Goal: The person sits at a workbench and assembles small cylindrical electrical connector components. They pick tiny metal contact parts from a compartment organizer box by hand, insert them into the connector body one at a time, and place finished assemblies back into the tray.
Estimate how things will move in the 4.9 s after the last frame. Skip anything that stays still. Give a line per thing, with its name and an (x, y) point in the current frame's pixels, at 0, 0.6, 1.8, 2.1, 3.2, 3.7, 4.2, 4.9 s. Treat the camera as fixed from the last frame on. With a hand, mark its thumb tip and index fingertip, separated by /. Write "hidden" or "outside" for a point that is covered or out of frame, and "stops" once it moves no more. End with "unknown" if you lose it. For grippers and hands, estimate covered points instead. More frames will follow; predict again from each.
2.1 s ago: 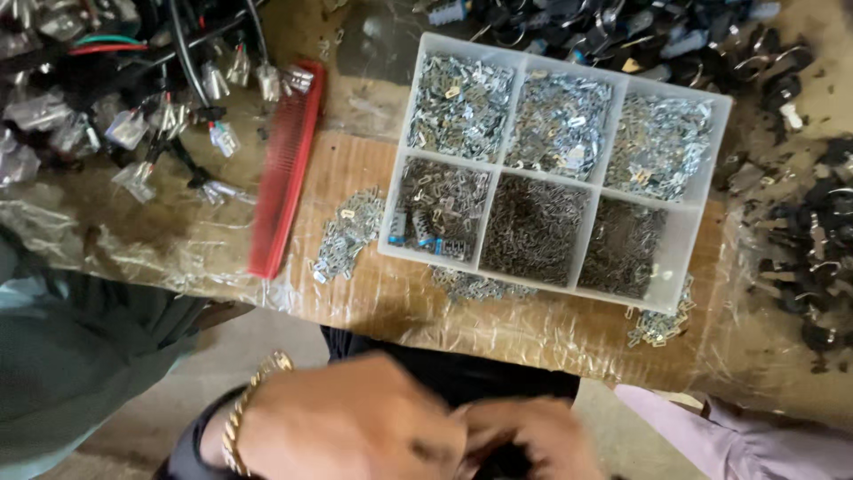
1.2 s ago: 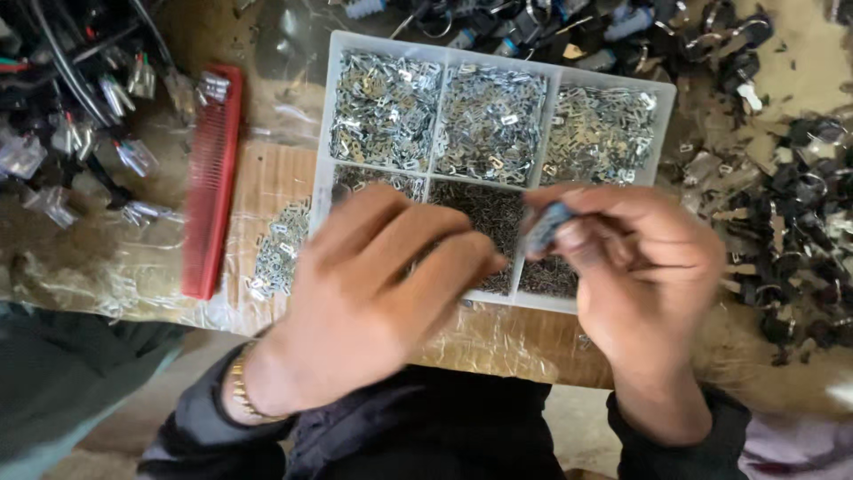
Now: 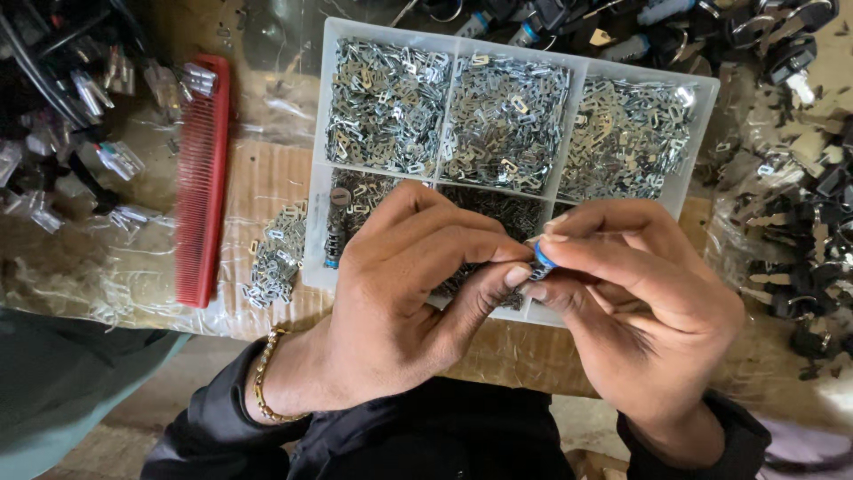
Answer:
blue-capped metal cylinder: (542, 259) (560, 238) (552, 241) (545, 261) (556, 240) (535, 256) stops
left hand: (516, 277)/(508, 256) (509, 244)/(500, 230) (516, 254)/(504, 236) (523, 271)/(510, 252) (519, 264)/(508, 242) (520, 279)/(508, 262) (513, 277)/(510, 259) (512, 278)/(514, 260)
right hand: (548, 275)/(560, 236) (550, 267)/(579, 211) (544, 264)/(574, 212) (538, 278)/(563, 240) (548, 270)/(575, 215) (534, 275)/(555, 240) (541, 271)/(561, 230) (541, 278)/(556, 237)

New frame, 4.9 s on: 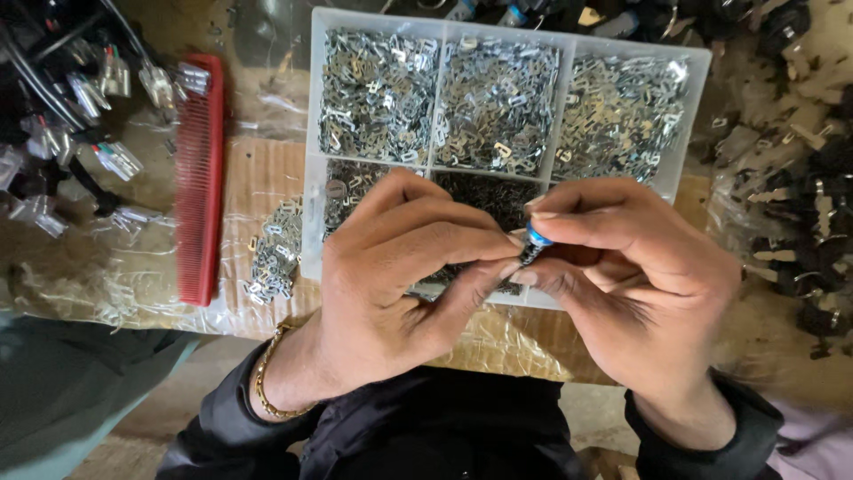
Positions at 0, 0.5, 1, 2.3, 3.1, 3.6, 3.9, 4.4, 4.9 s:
blue-capped metal cylinder: (534, 244) (534, 252) (534, 243) (540, 253) (546, 247) (540, 253) (549, 237) (604, 181) (689, 298)
left hand: (509, 262)/(510, 243) (520, 260)/(503, 241) (510, 252)/(492, 228) (518, 272)/(499, 255) (505, 271)/(496, 254) (499, 269)/(491, 254) (481, 239)/(485, 220) (409, 426)/(416, 415) (294, 400)/(289, 395)
right hand: (539, 261)/(552, 219) (524, 266)/(547, 226) (532, 247)/(549, 210) (525, 257)/(550, 233) (536, 251)/(566, 227) (539, 253)/(567, 236) (545, 244)/(577, 212) (585, 204)/(616, 155) (719, 269)/(695, 258)

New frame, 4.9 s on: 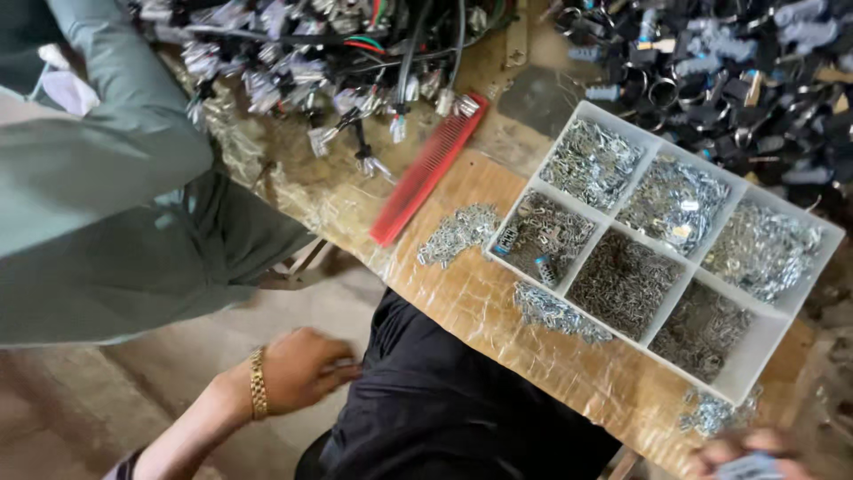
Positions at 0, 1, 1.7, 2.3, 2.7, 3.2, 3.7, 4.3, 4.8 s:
blue-capped metal cylinder: (746, 468) outside outside (580, 466) outside (735, 469) outside outside (566, 462)
pair of black-headed keys on a ring: hidden hidden hidden hidden hidden (711, 464) (733, 472) stops
left hand: (344, 382)/(339, 377) (527, 368)/(524, 358) outside outside (450, 374)/(457, 374) (638, 447)/(677, 446) (311, 372)/(307, 348) (550, 391)/(570, 345) (508, 393)/(521, 381)
right hand: (785, 453)/(764, 430) outside/(628, 472) outside (558, 475)/(595, 456) outside (715, 479)/(769, 472) outside outside/(586, 469) outside/(585, 443)

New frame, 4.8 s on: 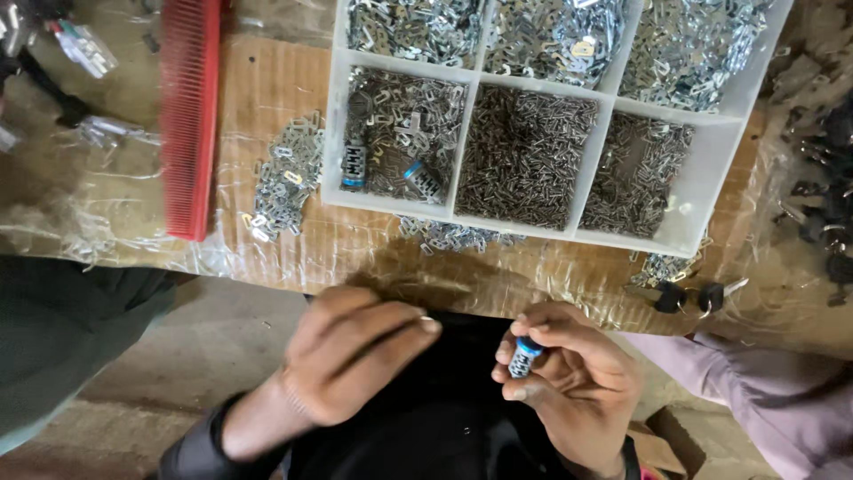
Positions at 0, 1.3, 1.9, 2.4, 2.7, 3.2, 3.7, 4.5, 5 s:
blue-capped metal cylinder: (524, 357) (518, 372) (479, 396) (538, 371) (536, 367) (554, 380) (578, 388) (502, 363) (479, 323)
left hand: (436, 329)/(442, 314) (409, 340)/(422, 332) (474, 392)/(488, 366) (440, 345)/(463, 327) (522, 372)/(543, 374) (572, 367)/(602, 337) (526, 334)/(552, 311) (473, 375)/(492, 370) (452, 317)/(457, 310)
right hand: (508, 383)/(537, 331) (511, 392)/(532, 345) (485, 422)/(490, 393) (530, 400)/(552, 351) (529, 389)/(545, 347) (548, 396)/(566, 359) (567, 405)/(593, 369) (497, 373)/(513, 343) (505, 335)/(490, 316)

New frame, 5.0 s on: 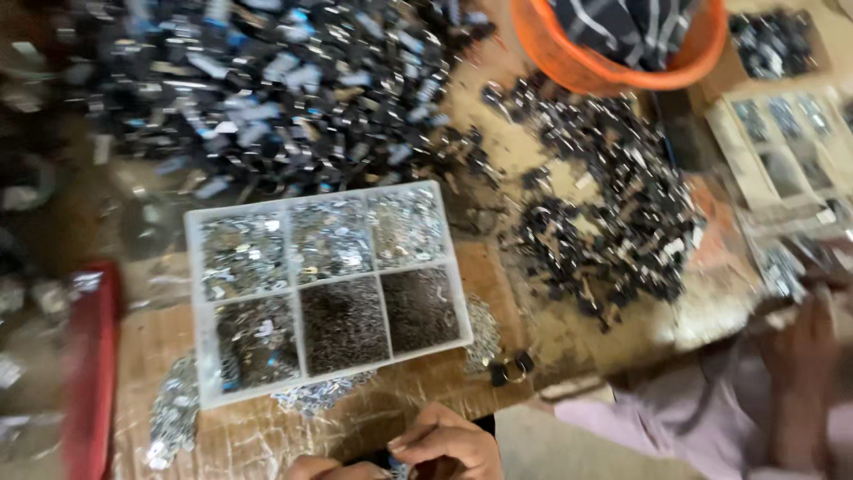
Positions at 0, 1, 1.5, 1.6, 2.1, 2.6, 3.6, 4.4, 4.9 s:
blue-capped metal cylinder: (399, 468) outside outside outside outside outside outside outside (505, 410)
pair of black-headed keys on a ring: (510, 369) (510, 369) (510, 369) (510, 369) (510, 369) (510, 369) (510, 369) (510, 369) (354, 420)
left hand: (375, 474)/(374, 464) (360, 477)/(357, 420) (366, 474)/(374, 441) outside/(359, 458) outside outside outside outside/(456, 472) (391, 458)/(376, 410)
right hand: (422, 468)/(407, 457) outside/(428, 459) outside/(446, 472) outside/(443, 462) outside outside outside/(384, 461) outside/(462, 472) (492, 395)/(480, 399)

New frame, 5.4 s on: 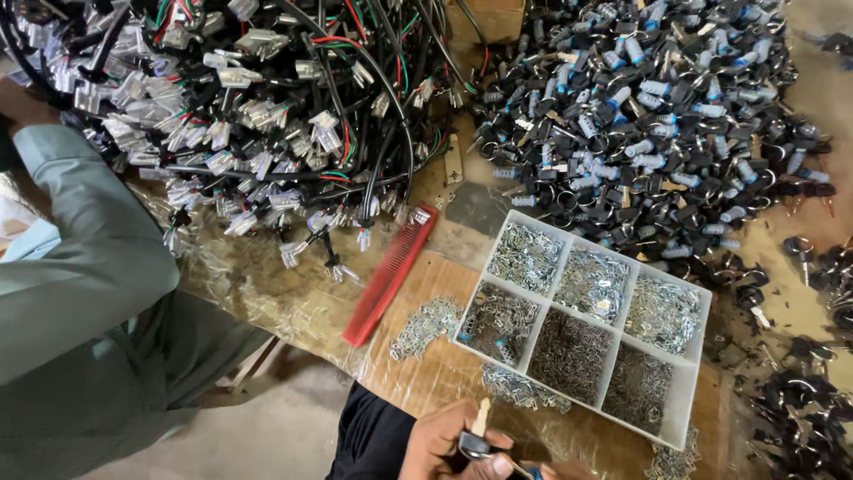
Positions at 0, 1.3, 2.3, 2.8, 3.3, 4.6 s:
blue-capped metal cylinder: (505, 352) hidden (615, 362) (611, 379) (612, 372) (606, 376)
left hand: (499, 465)/(481, 446) (492, 341)/(514, 323) (573, 369)/(574, 355) (592, 380)/(592, 366) (596, 379)/(587, 360) (588, 387)/(580, 378)
right hand: (518, 459)/(505, 449) (620, 412)/(634, 391) (607, 389)/(624, 350) (599, 398)/(619, 370) (598, 380)/(614, 354) (602, 392)/(616, 375)

